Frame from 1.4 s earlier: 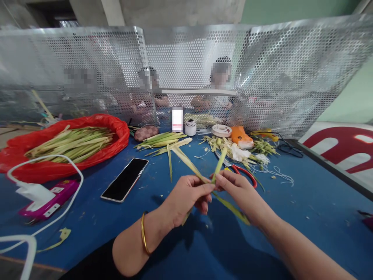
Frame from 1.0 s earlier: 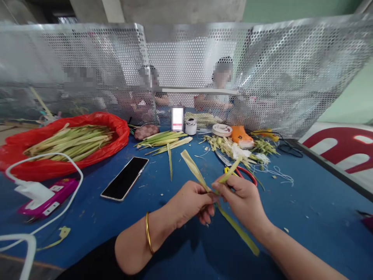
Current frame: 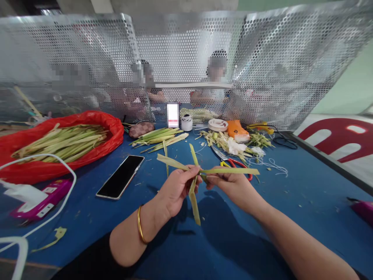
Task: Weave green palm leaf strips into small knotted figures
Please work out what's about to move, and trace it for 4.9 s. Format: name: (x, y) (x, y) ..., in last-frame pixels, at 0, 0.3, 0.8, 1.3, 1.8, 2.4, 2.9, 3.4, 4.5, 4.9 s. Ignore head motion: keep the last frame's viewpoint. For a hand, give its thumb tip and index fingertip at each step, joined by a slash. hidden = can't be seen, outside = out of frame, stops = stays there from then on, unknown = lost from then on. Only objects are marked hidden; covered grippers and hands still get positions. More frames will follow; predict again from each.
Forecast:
knotted green palm leaf figure: (200, 173) (200, 174) (200, 176) (201, 178) (204, 184) (200, 173) (201, 179) (202, 178) (203, 181) (202, 175)
left hand: (202, 166)/(201, 172) (205, 167)/(201, 174) (204, 170)/(199, 176) (206, 173)/(199, 179) (211, 180)/(201, 184) (205, 169)/(200, 175) (208, 174)/(202, 181) (208, 172)/(201, 179) (210, 183)/(209, 188) (205, 174)/(204, 173)
right hand: (207, 176)/(208, 187) (208, 175)/(206, 183) (208, 175)/(209, 184) (208, 179)/(210, 187) (211, 177)/(208, 184) (204, 177)/(200, 179) (202, 185)/(203, 189) (199, 184)/(202, 191) (210, 176)/(206, 182) (213, 173)/(209, 176)

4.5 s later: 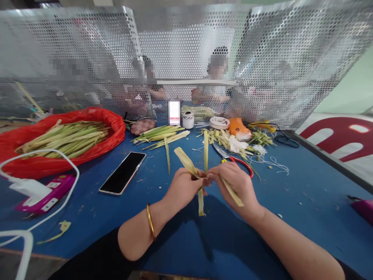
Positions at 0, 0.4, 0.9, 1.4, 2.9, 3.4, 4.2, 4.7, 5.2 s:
knotted green palm leaf figure: (205, 178) (204, 171) (197, 160) (199, 165) (198, 166) (198, 168) (214, 198) (198, 178) (191, 171)
left hand: (212, 180)/(210, 184) (206, 171)/(206, 170) (200, 164)/(202, 156) (202, 168)/(202, 158) (200, 165)/(203, 163) (203, 165)/(205, 166) (221, 195)/(221, 201) (204, 175)/(208, 178) unknown
right hand: (212, 173)/(207, 179) (215, 170)/(210, 172) (197, 180)/(196, 185) (199, 178)/(204, 190) (211, 167)/(214, 182) (215, 167)/(214, 172) (214, 169)/(218, 173) (206, 196)/(199, 198) (197, 203)/(185, 196)

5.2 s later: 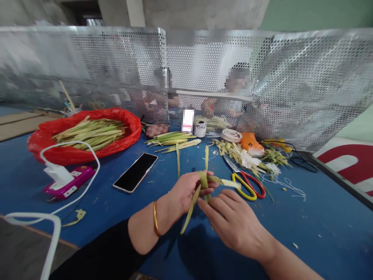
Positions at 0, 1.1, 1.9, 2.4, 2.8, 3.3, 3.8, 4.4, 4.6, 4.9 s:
knotted green palm leaf figure: (205, 180) (212, 184) (219, 190) (223, 184) (217, 180) (217, 180) (221, 184) (221, 187) (220, 187) (219, 182)
right hand: (208, 212)/(197, 203) (218, 182)/(222, 186) (223, 184)/(223, 193) (223, 178)/(234, 192) (225, 177)/(225, 181) (236, 177)/(230, 180) (230, 184)/(232, 192) (225, 186)/(226, 192) (225, 182)/(226, 186) (228, 183)/(227, 184)

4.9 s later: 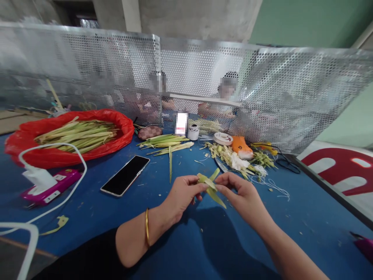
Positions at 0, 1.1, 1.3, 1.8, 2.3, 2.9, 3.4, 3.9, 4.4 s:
knotted green palm leaf figure: (208, 184) (219, 217) (216, 203) (212, 195) (211, 195) (203, 181) (204, 177) (200, 180) (199, 179)
left hand: (210, 185)/(210, 188) (224, 223)/(215, 228) (223, 208)/(219, 212) (218, 187)/(221, 202) (218, 195)/(218, 201) (215, 185)/(212, 180) (211, 181)/(208, 178) (210, 187)/(209, 185) (205, 181)/(205, 181)
right hand: (216, 185)/(216, 186) (215, 181)/(219, 186) (220, 179)/(219, 174) (214, 182)/(217, 191) (216, 179)/(219, 187) (199, 194)/(202, 206) (203, 201)/(206, 211) (211, 187)/(210, 190) (219, 187)/(224, 198)

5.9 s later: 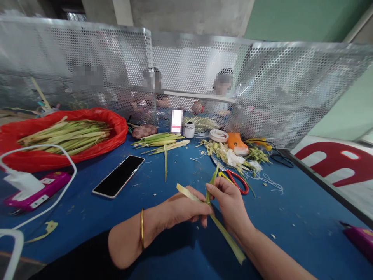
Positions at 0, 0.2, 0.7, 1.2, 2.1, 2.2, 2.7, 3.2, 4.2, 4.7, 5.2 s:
knotted green palm leaf figure: (207, 205) (210, 193) (207, 195) (207, 204) (211, 216) (211, 217) (211, 215) (206, 192) (206, 189) (200, 178) (196, 174)
left hand: (216, 210)/(208, 218) (215, 194)/(212, 204) (210, 203)/(205, 208) (213, 209)/(214, 217) (224, 221)/(219, 234) (224, 223)/(221, 235) (225, 223)/(221, 235) (208, 183)/(209, 202) (211, 188)/(213, 194) (209, 183)/(206, 177) (203, 177)/(200, 175)
right hand: (206, 182)/(214, 192) (212, 176)/(218, 187) (209, 180)/(215, 189) (209, 178)/(215, 187) (204, 192)/(207, 197) (203, 192)/(206, 197) (203, 190)/(204, 195) (210, 183)/(207, 192) (215, 173)/(213, 174) (199, 190)/(202, 202) (203, 191)/(205, 204)

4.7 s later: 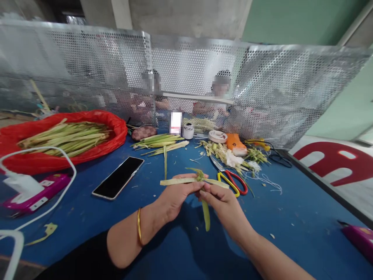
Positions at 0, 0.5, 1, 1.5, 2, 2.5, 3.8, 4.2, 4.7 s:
knotted green palm leaf figure: (200, 178) (196, 175) (197, 183) (197, 184) (202, 185) (206, 197) (212, 218) (210, 196) (208, 196)
left hand: (209, 183)/(206, 178) (203, 178)/(200, 175) (206, 182)/(200, 189) (205, 184)/(200, 188) (200, 174)/(205, 189) (213, 203)/(208, 209) (226, 221)/(223, 228) (209, 185)/(219, 204) (214, 195)/(216, 203)
right hand: (199, 190)/(202, 203) (203, 192)/(205, 204) (204, 190)/(209, 202) (203, 196)/(212, 209) (214, 173)/(209, 190) (206, 184)/(211, 192) (201, 195)/(204, 200) (222, 170)/(219, 184) (208, 184)/(215, 192)

